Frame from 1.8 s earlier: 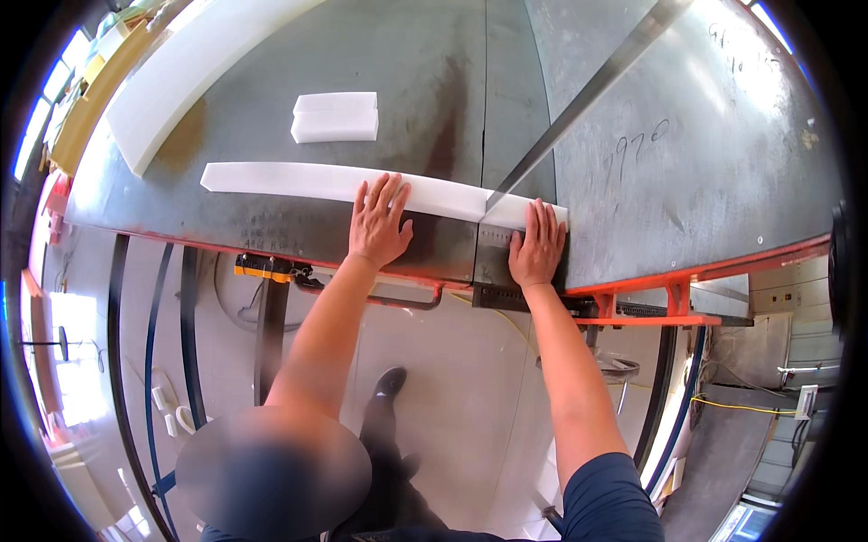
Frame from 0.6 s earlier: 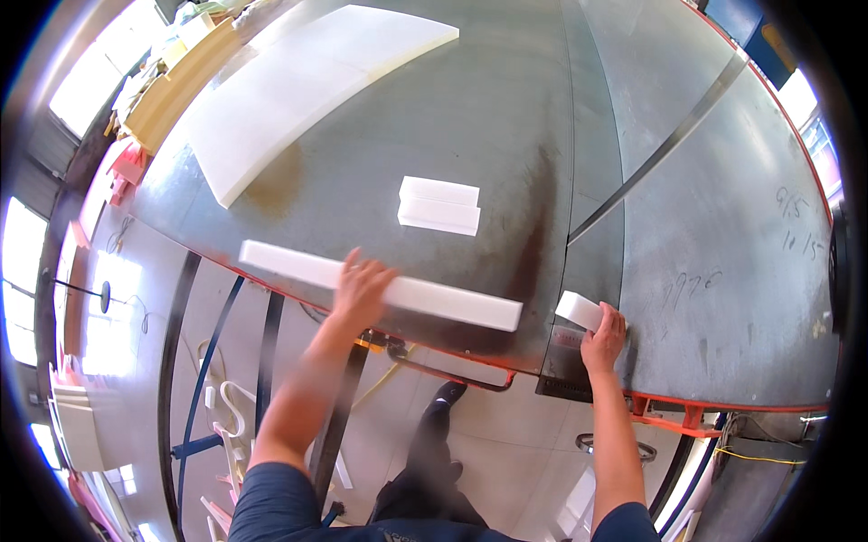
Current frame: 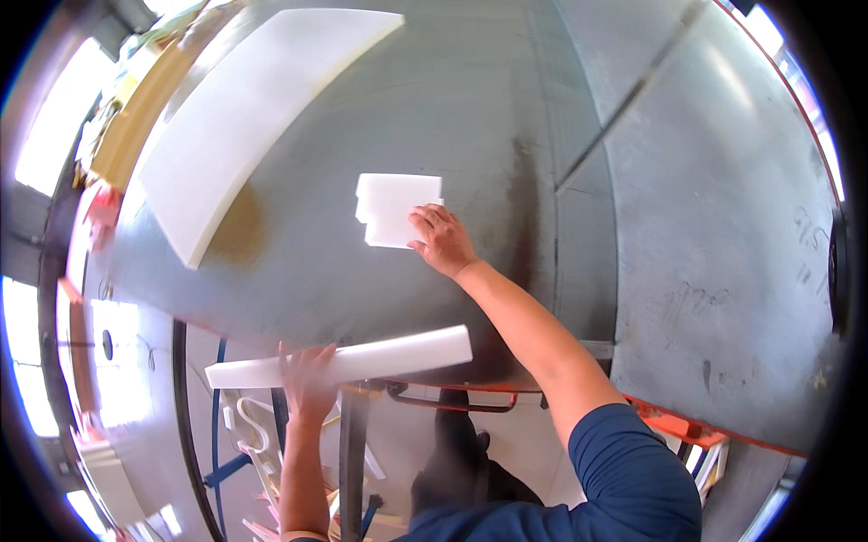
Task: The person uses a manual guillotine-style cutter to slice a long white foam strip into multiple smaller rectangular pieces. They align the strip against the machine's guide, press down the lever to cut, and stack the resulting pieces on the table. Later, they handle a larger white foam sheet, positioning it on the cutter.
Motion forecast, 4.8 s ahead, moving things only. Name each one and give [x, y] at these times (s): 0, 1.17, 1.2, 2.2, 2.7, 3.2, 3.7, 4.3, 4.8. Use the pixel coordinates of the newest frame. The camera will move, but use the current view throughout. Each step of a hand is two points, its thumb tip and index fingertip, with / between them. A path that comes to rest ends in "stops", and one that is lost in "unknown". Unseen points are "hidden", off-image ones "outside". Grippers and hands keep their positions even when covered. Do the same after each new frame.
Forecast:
long white foam strip: [342, 363] [504, 321] [504, 321] [499, 324] [496, 323] [496, 327] [494, 322] [490, 315] [487, 308]
left hand: [333, 373]/[334, 349] [498, 336]/[512, 306] [498, 336]/[512, 306] [459, 341]/[473, 296] [442, 333]/[461, 302] [465, 344]/[467, 315] [463, 341]/[467, 312] [473, 334]/[478, 306] [477, 328]/[482, 300]
right hand: [418, 239]/[420, 221] [564, 336]/[564, 310] [564, 336]/[564, 310] [582, 346]/[589, 321] [577, 348]/[589, 321] [576, 347]/[588, 322] [576, 345]/[589, 319] [581, 339]/[595, 316] [585, 332]/[598, 311]

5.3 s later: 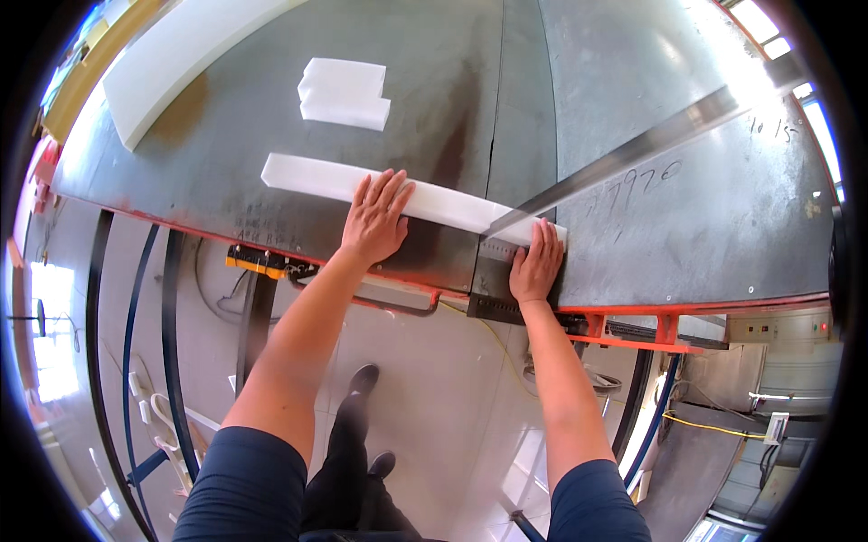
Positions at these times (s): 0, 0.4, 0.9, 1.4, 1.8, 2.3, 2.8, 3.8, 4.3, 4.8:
long white foam strip: [415, 199] [416, 207] [257, 230] [253, 253] [415, 199] [464, 228] [472, 232] stops
small white foam block: hidden hidden [452, 214] [337, 116] stops
left hand: [403, 218]/[413, 184] [404, 226]/[411, 191] [272, 242]/[285, 212] [264, 268]/[272, 233] [420, 220]/[437, 190] [369, 230]/[389, 190] [372, 229]/[392, 196] [373, 227]/[393, 196] stops
right hand: [524, 252]/[539, 225] [521, 256]/[537, 229] [472, 239]/[480, 214] [347, 135]/[348, 119] [465, 224]/[468, 188] [499, 246]/[502, 219] [508, 251]/[508, 225] [508, 247]/[508, 225] [508, 246]/[509, 226] [519, 263]/[528, 234]

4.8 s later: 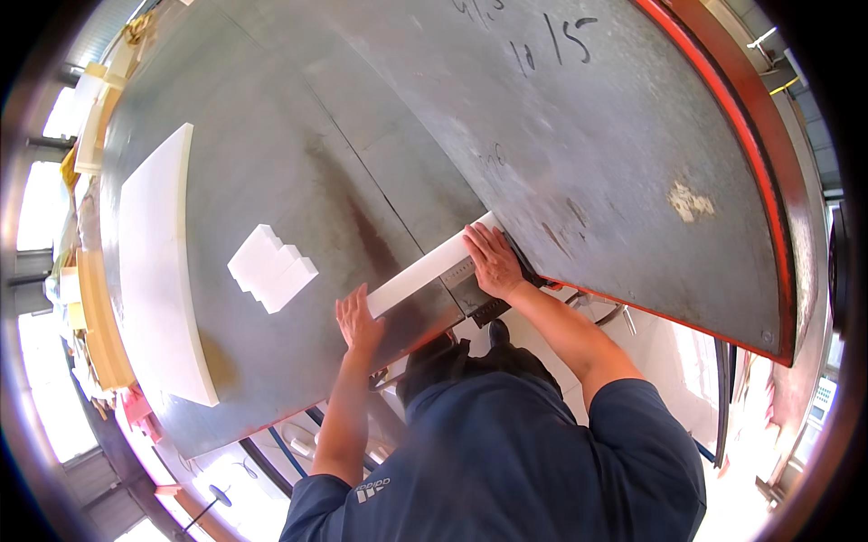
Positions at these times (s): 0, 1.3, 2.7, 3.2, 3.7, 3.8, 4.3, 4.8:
long white foam strip: [429, 267] [421, 273] [409, 252] [416, 265] [382, 296] [362, 332] [352, 365] [437, 258]
small white foam block: hidden hidden hidden hidden [464, 240] [455, 247] [296, 304] [300, 304]
left hand: [377, 316]/[366, 288] [413, 311]/[394, 291] unknown
right hand: [477, 260]/[465, 235] [477, 259]/[469, 235] [476, 239]/[466, 220] [481, 245]/[472, 224] [478, 245]/[470, 229] [466, 251]/[458, 238] [326, 304]/[309, 290] [450, 261]/[430, 245]

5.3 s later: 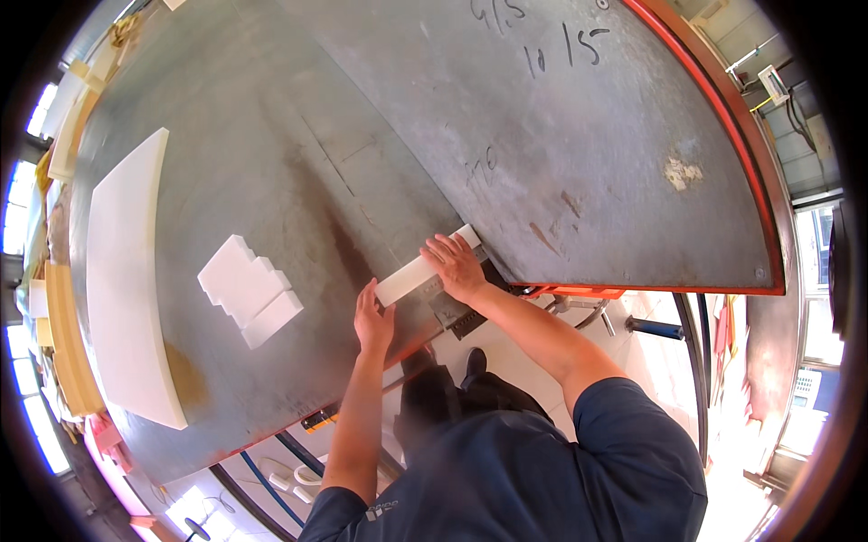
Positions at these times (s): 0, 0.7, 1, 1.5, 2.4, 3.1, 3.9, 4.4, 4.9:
long white foam strip: [425, 267] [429, 267] [430, 269] [432, 271] [426, 263] [418, 258] [405, 297] [364, 521] hidden
small white foam block: hidden hidden hidden hidden hidden hidden [453, 235] [410, 280] [346, 348]
left hand: [391, 306]/[374, 279] [398, 310]/[373, 277] [403, 315]/[374, 283] [393, 302]/[377, 284] [391, 287]/[376, 275] [387, 276]/[375, 267] [419, 304]/[389, 297] [358, 507]/[368, 510] [325, 410]/[341, 390]
right hand: [440, 267]/[425, 250] [451, 272]/[439, 248] [452, 278]/[440, 253] [451, 279]/[441, 252] [448, 264]/[439, 242] [445, 255]/[437, 235] [458, 241]/[456, 219] [432, 279]/[415, 266] [366, 345]/[339, 335]

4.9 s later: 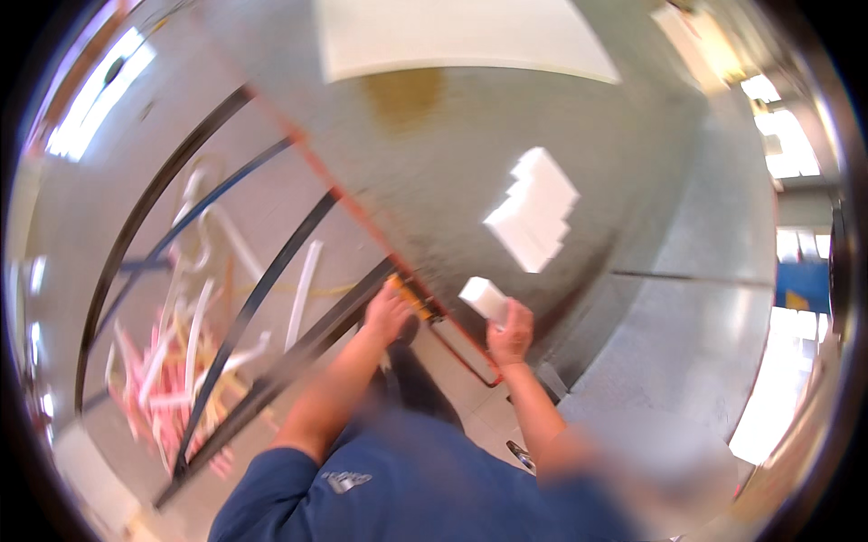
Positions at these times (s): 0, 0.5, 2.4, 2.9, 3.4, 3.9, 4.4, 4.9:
stack of white foam blocks: [545, 183] [545, 183] [520, 210] [457, 192] [444, 193] [457, 212] stops
small white foam block: [487, 302] [500, 253] hidden hidden hidden hidden hidden hidden
left hand: [388, 278]/[398, 288] [393, 286]/[389, 285] [502, 234]/[475, 203] [433, 211]/[414, 198] [433, 198]/[420, 181] [435, 231]/[426, 190] [427, 249]/[411, 185] [441, 249]/[421, 194]
right hand: [491, 320]/[508, 298] [496, 267]/[515, 244] [522, 216]/[556, 204] [474, 209]/[491, 205] [462, 201]/[461, 195] [469, 236]/[487, 202] [462, 240]/[489, 200] [457, 251]/[480, 211]

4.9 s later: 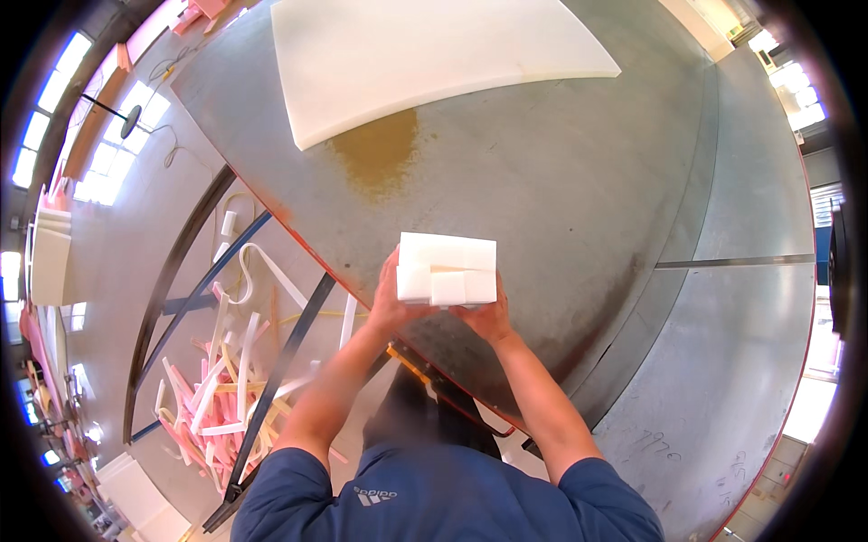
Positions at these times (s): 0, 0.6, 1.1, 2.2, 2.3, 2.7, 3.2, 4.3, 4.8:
stack of white foam blocks: [448, 270] [338, 456] outside outside outside outside outside outside outside
left hand: [432, 309]/[406, 252] [357, 496]/[312, 455] outside outside outside outside outside outside outside
right hand: [454, 305]/[474, 261] [373, 458]/[356, 426] outside/[307, 540] outside outside outside outside outside outside

